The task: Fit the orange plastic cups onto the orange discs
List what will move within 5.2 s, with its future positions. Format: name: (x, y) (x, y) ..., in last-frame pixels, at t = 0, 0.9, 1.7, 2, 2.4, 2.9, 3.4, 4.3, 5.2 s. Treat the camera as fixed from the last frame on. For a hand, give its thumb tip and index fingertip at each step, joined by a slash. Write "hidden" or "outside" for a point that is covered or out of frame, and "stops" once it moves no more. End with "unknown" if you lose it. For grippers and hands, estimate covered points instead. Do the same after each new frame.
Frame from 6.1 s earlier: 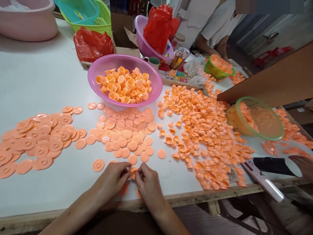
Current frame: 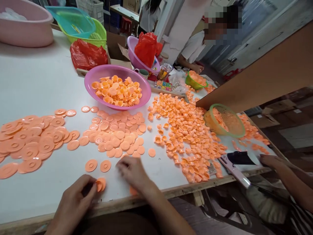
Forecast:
orange plastic cup: hidden (121, 157) (105, 161) (105, 166) hidden hidden hidden hidden hidden
orange plastic cup: hidden hidden hidden hidden (162, 129) (97, 164) (92, 163) (128, 92) hidden
orange plastic disc: (91, 165) (91, 165) (91, 165) (91, 165) (91, 165) (92, 167) (92, 163) (128, 92) hidden
bunch of orange discs: (43, 137) (43, 137) (43, 137) (43, 137) (43, 137) (43, 137) (43, 137) (26, 148) (71, 181)
left hand: (99, 181)/(95, 186) (103, 155)/(105, 156) (105, 161)/(101, 168) (105, 161)/(102, 167) (108, 94)/(104, 91) (89, 171)/(93, 164) (87, 166)/(90, 166) (45, 123)/(43, 115) (103, 195)/(107, 162)
right hand: (122, 164)/(121, 167) (126, 152)/(125, 153) (108, 162)/(108, 166) (120, 154)/(117, 158) (162, 129)/(161, 129) (101, 163)/(101, 165) (99, 164)/(96, 167) (125, 91)/(128, 92) (113, 150)/(105, 141)

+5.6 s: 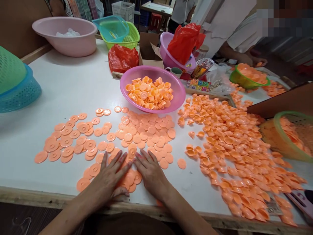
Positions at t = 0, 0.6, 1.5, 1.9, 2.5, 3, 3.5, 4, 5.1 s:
bunch of orange discs: (105, 174) (101, 176) (97, 178) stops
orange plastic cup: hidden hidden (174, 162) (151, 167) (150, 170) (148, 172) (144, 169) (149, 172) hidden
orange plastic disc: hidden (139, 167) (146, 166) (148, 166) (150, 169) (148, 171) (145, 165) (150, 169) hidden
orange plastic disc: hidden hidden (146, 184) (146, 184) (146, 184) (146, 184) (146, 184) hidden (154, 173)
left hand: (127, 191)/(132, 163) (141, 182)/(144, 166) (140, 168)/(142, 167) (144, 166)/(146, 170) (146, 169)/(147, 174) (144, 168)/(144, 175) (140, 168)/(141, 168) (151, 169)/(152, 168) (152, 172)/(151, 172)
right hand: (143, 167)/(133, 160) (162, 163)/(154, 153) (178, 159)/(177, 161) (154, 166)/(155, 169) (155, 171)/(156, 176) (153, 168)/(152, 174) (146, 173)/(145, 166) (153, 174)/(151, 168) (161, 171)/(163, 173)

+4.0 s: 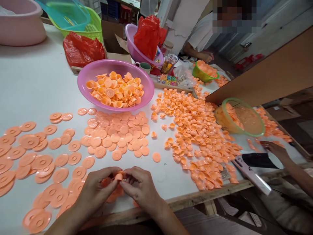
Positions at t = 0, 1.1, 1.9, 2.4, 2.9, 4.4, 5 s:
orange plastic cup: hidden (134, 173) (127, 167) (127, 175) (129, 176) hidden hidden
orange plastic disc: hidden (129, 174) (127, 166) (128, 171) (129, 171) hidden hidden
left hand: (121, 173)/(123, 172) (126, 174)/(126, 174) (127, 170)/(127, 170) (127, 178)/(130, 169) (127, 179)/(132, 170) (126, 163)/(128, 158) (127, 158)/(126, 163)
right hand: (124, 177)/(122, 172) (135, 171)/(137, 172) (131, 171)/(131, 176) (132, 176)/(130, 167) (130, 176)/(128, 173) (135, 156)/(136, 159) (133, 158)/(132, 161)

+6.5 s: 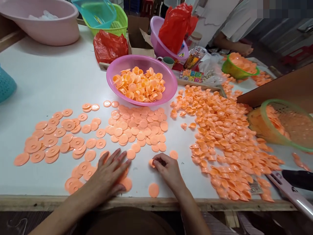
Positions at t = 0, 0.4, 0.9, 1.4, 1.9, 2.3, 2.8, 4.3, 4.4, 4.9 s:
orange plastic cup: (152, 163) (154, 173) (159, 163) (160, 164) (154, 161) (154, 160) (143, 158) hidden hidden hidden
orange plastic disc: hidden (151, 163) (151, 163) (151, 163) (153, 161) (154, 159) (145, 155) hidden hidden hidden
orange plastic cup: hidden hidden hidden hidden hidden hidden (199, 161) (149, 169) (148, 169) (145, 167)
orange plastic disc: hidden hidden hidden hidden hidden hidden hidden (138, 173) (138, 173) (136, 166)
left hand: (128, 180)/(133, 161) (129, 178)/(126, 149) (142, 167)/(143, 158) (144, 168)/(149, 163) (151, 163)/(152, 166) (152, 162)/(149, 167) (141, 155)/(142, 156) (134, 166)/(138, 167) (130, 171)/(133, 173) (134, 166)/(136, 163)
right hand: (155, 160)/(153, 163) (155, 169)/(153, 172) (162, 160)/(160, 163) (163, 162)/(161, 163) (158, 162)/(158, 166) (157, 162)/(158, 168) (203, 155)/(202, 151) (152, 166)/(150, 168) (151, 166)/(149, 168) (147, 164)/(147, 166)

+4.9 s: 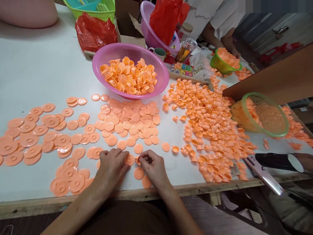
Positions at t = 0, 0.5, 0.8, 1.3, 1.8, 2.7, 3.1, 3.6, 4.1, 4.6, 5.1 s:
orange plastic cup: (138, 161) (130, 157) (129, 156) (128, 163) (130, 164) hidden hidden hidden hidden hidden hidden
orange plastic cup: hidden hidden hidden hidden hidden hidden (186, 149) (186, 148) (138, 162) (129, 158) (128, 160)
orange plastic disc: hidden hidden hidden hidden hidden (109, 162) (109, 162) (126, 159) (127, 162) (124, 157) (126, 160)
left hand: (127, 161)/(130, 158) (127, 159)/(129, 162) (128, 158)/(126, 164) (123, 166)/(128, 165) (130, 164)/(132, 160) (97, 68)/(106, 75) (113, 161)/(116, 162) (119, 162)/(121, 156) (126, 163)/(129, 160) (126, 160)/(126, 164) (127, 160)/(127, 160)
right hand: (141, 158)/(140, 160) (134, 158)/(134, 162) (132, 158)/(133, 163) (131, 165)/(131, 157) (131, 165)/(129, 160) (184, 145)/(184, 141) (186, 144)/(186, 140) (186, 147)/(183, 144) (142, 157)/(143, 160) (131, 159)/(132, 164) (131, 161)/(129, 165)

